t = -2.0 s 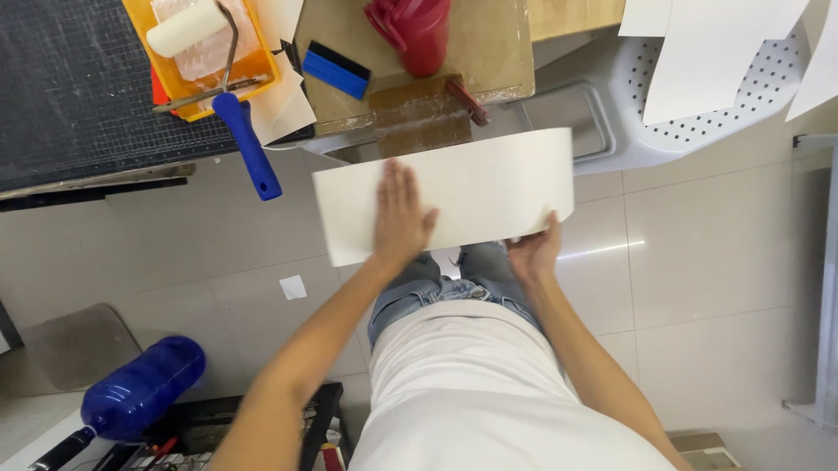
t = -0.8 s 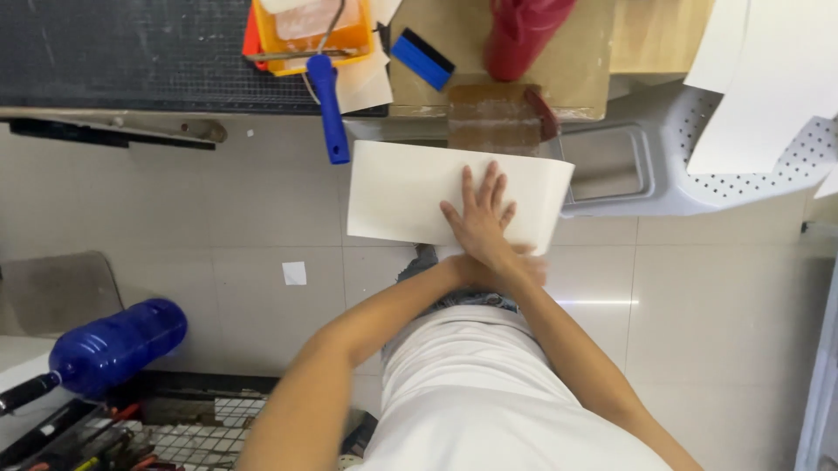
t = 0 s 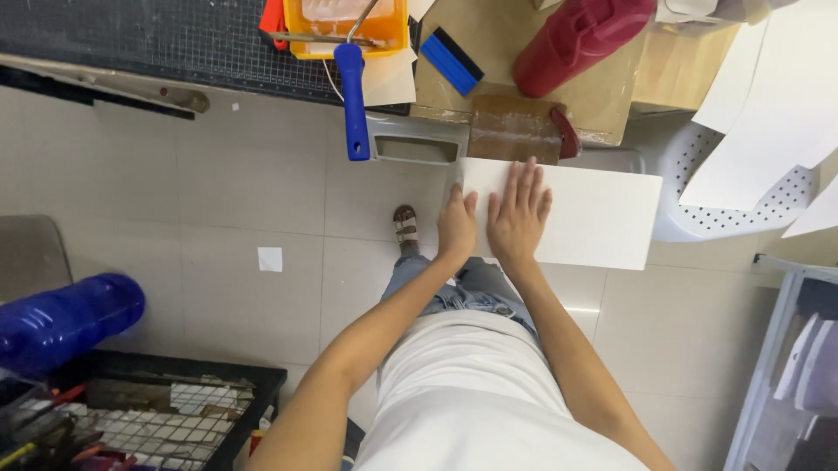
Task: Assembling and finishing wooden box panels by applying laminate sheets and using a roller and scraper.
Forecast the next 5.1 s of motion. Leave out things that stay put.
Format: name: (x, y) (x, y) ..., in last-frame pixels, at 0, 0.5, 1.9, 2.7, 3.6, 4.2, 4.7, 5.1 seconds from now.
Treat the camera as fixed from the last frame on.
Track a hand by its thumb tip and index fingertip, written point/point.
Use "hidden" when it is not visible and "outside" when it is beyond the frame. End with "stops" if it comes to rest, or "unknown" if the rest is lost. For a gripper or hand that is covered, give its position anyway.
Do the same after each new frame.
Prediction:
white laminated box: (555, 215) (563, 214) (523, 207) (520, 206) (516, 212) (521, 209) (534, 204) (512, 198)
blue scraper with black edge: (452, 62) (452, 62) (440, 43) (479, 238) (568, 246) (550, 178) (486, 171) (474, 183)
left hand: (474, 191)/(458, 185) (469, 147)/(468, 149) (472, 245)/(450, 199) (476, 246)/(452, 199) (475, 247)/(451, 202) (484, 217)/(448, 185) (486, 202)/(448, 178) (428, 173)/(447, 156)
right hand: (497, 195)/(520, 165) (492, 192)/(511, 161) (426, 65)/(438, 25) (475, 230)/(468, 217) (549, 241)/(571, 239) (537, 184)/(545, 167) (475, 177)/(481, 156) (464, 176)/(475, 151)

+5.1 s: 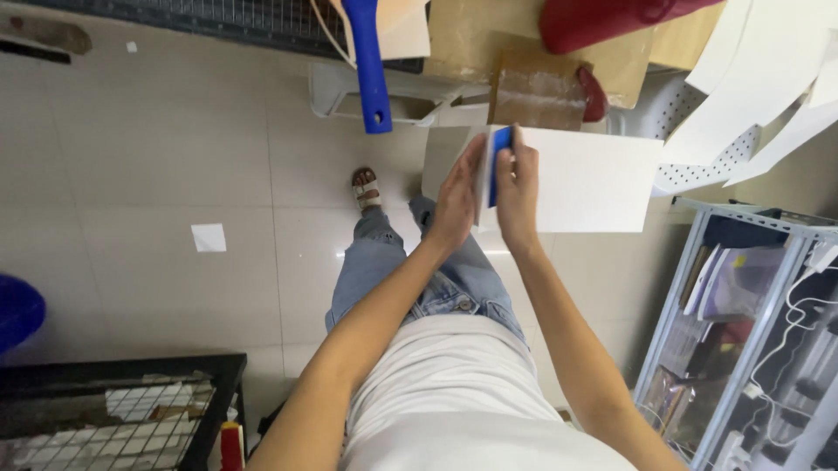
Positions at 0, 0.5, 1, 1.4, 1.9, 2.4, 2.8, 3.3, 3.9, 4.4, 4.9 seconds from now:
white laminated box: (560, 179) (547, 184) (535, 184) (538, 182) (539, 183) (540, 179) (550, 178) (561, 189) (564, 190) (574, 188) (578, 193)
blue scraper with black edge: (500, 160) (464, 182) (471, 176) (472, 189) (467, 189) (468, 195) (468, 219) (544, 189) (497, 149) (487, 205) (504, 148)
left hand: (468, 154)/(478, 131) (462, 175)/(457, 151) (473, 180)/(469, 149) (474, 187)/(472, 159) (469, 188)/(472, 164) (467, 205)/(473, 178) (465, 225)/(474, 196) (528, 204)/(522, 165) (504, 230)/(473, 173) stops
right hand: (497, 154)/(509, 124) (515, 152)/(540, 122) (520, 150)/(542, 120) (518, 150)/(542, 121) (518, 150)/(542, 120) (520, 149)/(544, 119) (521, 148)/(546, 118) (552, 191)/(509, 176) (489, 169)/(498, 149) (490, 199)/(489, 180) (501, 153)/(501, 130)

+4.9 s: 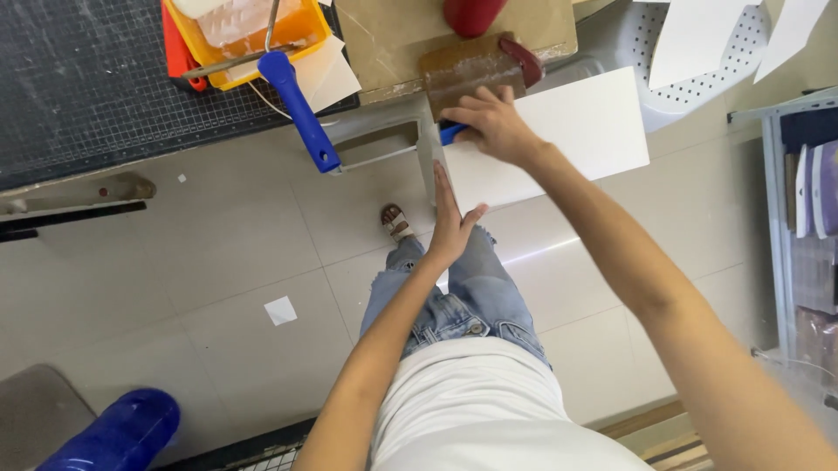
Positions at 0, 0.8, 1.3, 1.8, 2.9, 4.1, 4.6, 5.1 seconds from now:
white laminated box: (537, 144) (556, 139) (571, 132) (557, 142) (545, 143) (518, 150) (533, 149) (529, 151)
blue scraper with black edge: (454, 131) (519, 121) (462, 182) (472, 211) (539, 167) (504, 138) (445, 215) (504, 185)
left hand: (484, 203)/(436, 165) (477, 208)/(445, 168) (479, 181)/(444, 154) (467, 208)/(441, 169) (461, 164)/(437, 146) (453, 169)/(442, 155) stops
right hand: (454, 137)/(445, 116) (507, 138)/(517, 117) (478, 190)/(486, 168) (488, 211)/(489, 197) (530, 177)/(556, 153) (506, 161)/(511, 135) (459, 219)/(462, 201) (490, 195)/(506, 176)

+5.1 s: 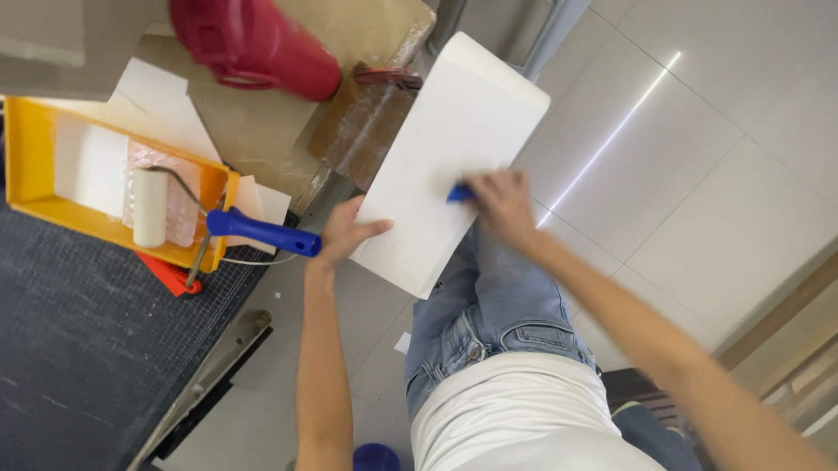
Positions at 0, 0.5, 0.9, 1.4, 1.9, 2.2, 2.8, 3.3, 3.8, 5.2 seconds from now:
white laminated box: (448, 164) (436, 179) (438, 173) (436, 174) (421, 207) (411, 211) (424, 201) (417, 201) (417, 207) (429, 197)
blue scraper with black edge: (461, 192) (416, 132) (391, 179) (410, 133) (406, 168) (446, 116) (425, 258) (483, 178) (483, 167) (402, 167)
left hand: (399, 226)/(386, 212) (391, 222)/(382, 213) (394, 224)/(384, 210) (399, 226)/(383, 213) (363, 267)/(353, 249) (359, 264)/(344, 236) (361, 266)/(350, 244) (359, 267)/(335, 244) (450, 192)/(467, 149) (391, 159)/(371, 140)
right hand: (456, 208)/(456, 184) (425, 120)/(402, 122) (402, 174)/(378, 173) (416, 145)/(411, 118) (411, 188)/(402, 168) (443, 136)/(442, 108) (440, 251)/(430, 238) (473, 196)/(479, 175) (485, 170)/(474, 157) (450, 178)/(459, 127)

